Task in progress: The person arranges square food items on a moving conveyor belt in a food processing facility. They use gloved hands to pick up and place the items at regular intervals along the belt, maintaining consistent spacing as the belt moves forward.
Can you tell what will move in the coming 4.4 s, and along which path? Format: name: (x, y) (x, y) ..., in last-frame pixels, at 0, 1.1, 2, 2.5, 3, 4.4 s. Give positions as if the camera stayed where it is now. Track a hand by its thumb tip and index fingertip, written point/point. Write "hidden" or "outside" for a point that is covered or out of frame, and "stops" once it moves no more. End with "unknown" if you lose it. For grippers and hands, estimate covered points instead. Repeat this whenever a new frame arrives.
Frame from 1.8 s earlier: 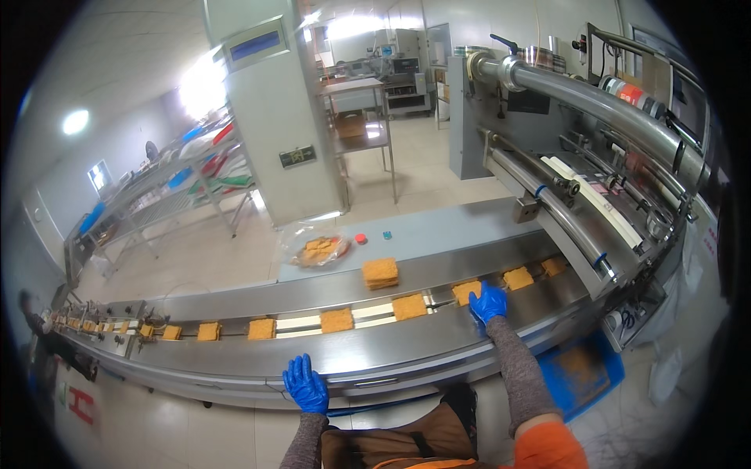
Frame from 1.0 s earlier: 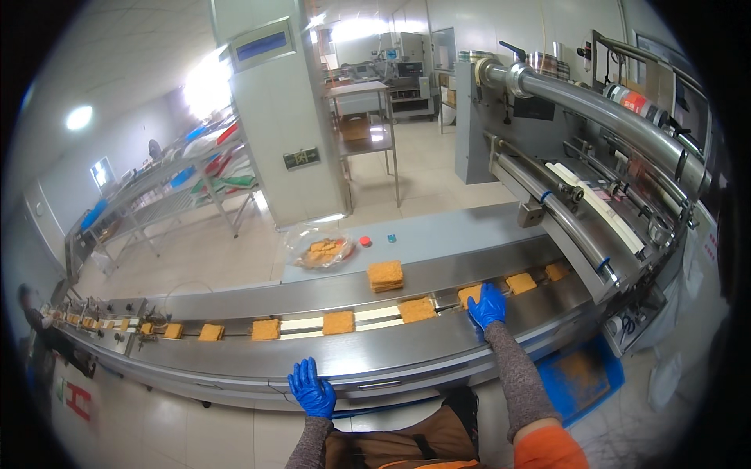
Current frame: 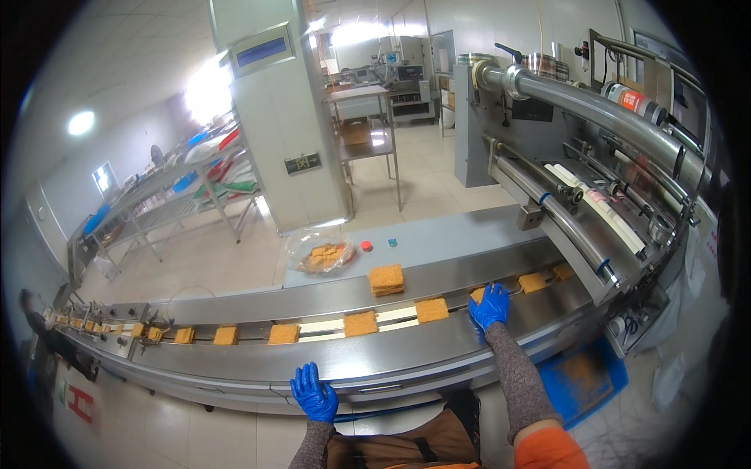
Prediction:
right hand: (471, 302)/(492, 284) (490, 297)/(515, 281) (497, 294)/(523, 279) stops

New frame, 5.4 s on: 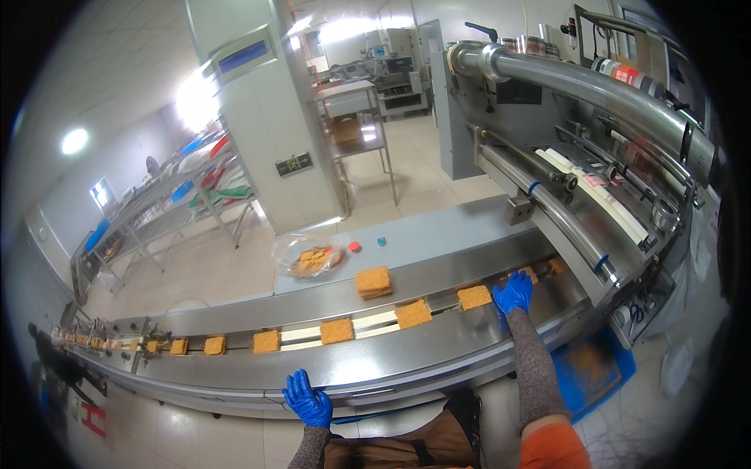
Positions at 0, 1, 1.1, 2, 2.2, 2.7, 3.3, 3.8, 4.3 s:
right hand: (495, 288)/(518, 272) (497, 285)/(508, 281) (496, 287)/(509, 282) (494, 287)/(513, 273) (493, 288)/(513, 272) (496, 286)/(513, 276) (512, 283)/(532, 267) (505, 274)/(524, 260) (482, 287)/(491, 285)

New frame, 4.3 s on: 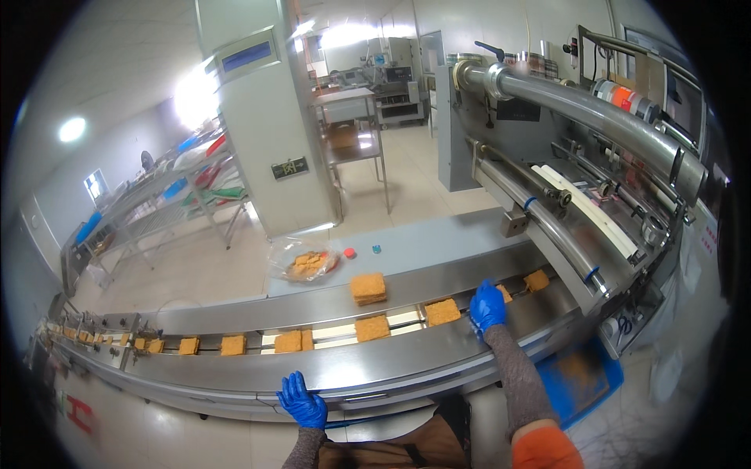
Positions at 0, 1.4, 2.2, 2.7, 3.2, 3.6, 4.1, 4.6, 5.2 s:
left hand: (310, 397)/(297, 374) (313, 394)/(299, 374) (313, 395)/(298, 375) (297, 406)/(286, 383) (257, 409)/(247, 390) (270, 411)/(261, 386) (303, 417)/(288, 389) (272, 386)/(248, 373) (201, 381)/(177, 378)
right hand: (470, 296)/(480, 293) (449, 309)/(456, 301) (488, 298)/(497, 288) (452, 314)/(467, 301) (396, 328)/(418, 312) (427, 313)/(438, 302) (424, 323)/(437, 311) (413, 325)/(430, 311) (420, 327)/(423, 307)

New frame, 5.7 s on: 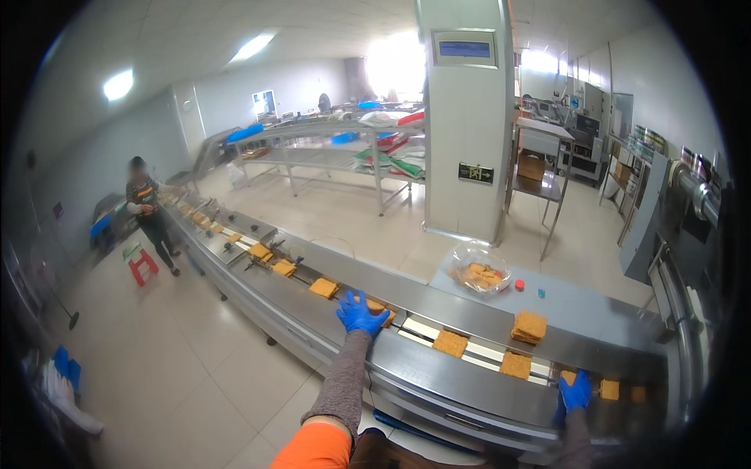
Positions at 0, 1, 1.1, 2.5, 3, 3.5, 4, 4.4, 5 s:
left hand: (387, 313)/(358, 290) (451, 347)/(420, 313) (451, 347)/(420, 312) (400, 329)/(375, 304) (429, 335)/(413, 314) (412, 331)/(390, 301) (429, 337)/(417, 318) (414, 335)/(406, 326) (412, 335)/(402, 323)
right hand: (560, 381)/(582, 365) (561, 373)/(572, 370) (561, 374)/(571, 371) (568, 378)/(585, 369) (553, 376)/(562, 377) (560, 376)/(569, 368) (564, 376)/(579, 371) (562, 377)/(568, 375) (570, 377)/(584, 369)

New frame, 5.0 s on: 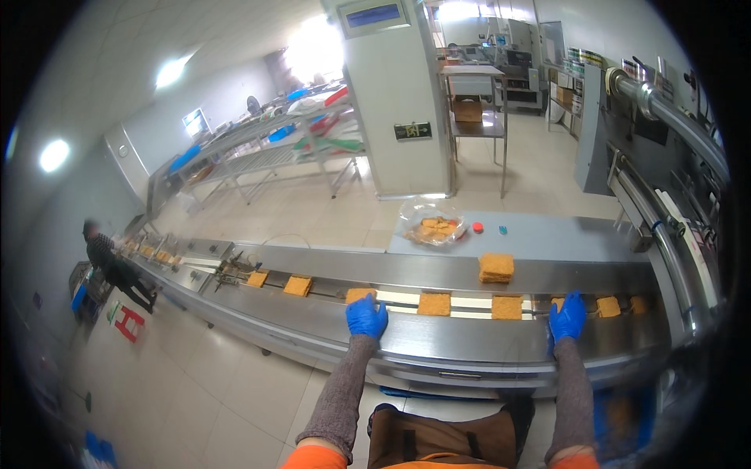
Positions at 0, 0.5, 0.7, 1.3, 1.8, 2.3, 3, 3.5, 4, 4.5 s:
square orange crackers: (496, 263) (496, 263) (496, 263) (496, 263) (487, 259) (415, 302) (637, 299) stops
square orange crackers: hidden hidden hidden hidden hidden (494, 268) (494, 268) (485, 266) (609, 301) (609, 301)
right hand: (554, 303)/(567, 292) (544, 308)/(556, 305) (553, 306)/(568, 301) (491, 284)/(495, 240) (487, 276)/(491, 246) (425, 314)/(426, 282) (423, 308)/(425, 270) (492, 284)/(500, 251) (449, 301)/(451, 272) (486, 287)/(492, 267)

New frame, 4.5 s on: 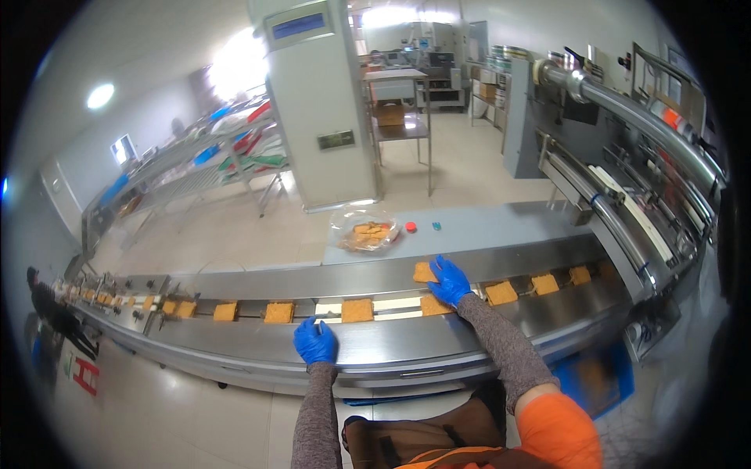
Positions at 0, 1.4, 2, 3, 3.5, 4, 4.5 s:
left hand: (321, 324)/(314, 319) (338, 325)/(326, 315) (332, 318)/(304, 308) (337, 317)/(324, 311) (335, 316)/(311, 308) (338, 316)/(325, 309) (338, 316)/(315, 308)
right hand: (431, 283)/(434, 263) (507, 292)/(513, 285) (511, 287)/(525, 275) (512, 288)/(519, 275) (516, 287)/(528, 274) (512, 290)/(520, 282) (513, 288)/(520, 276)

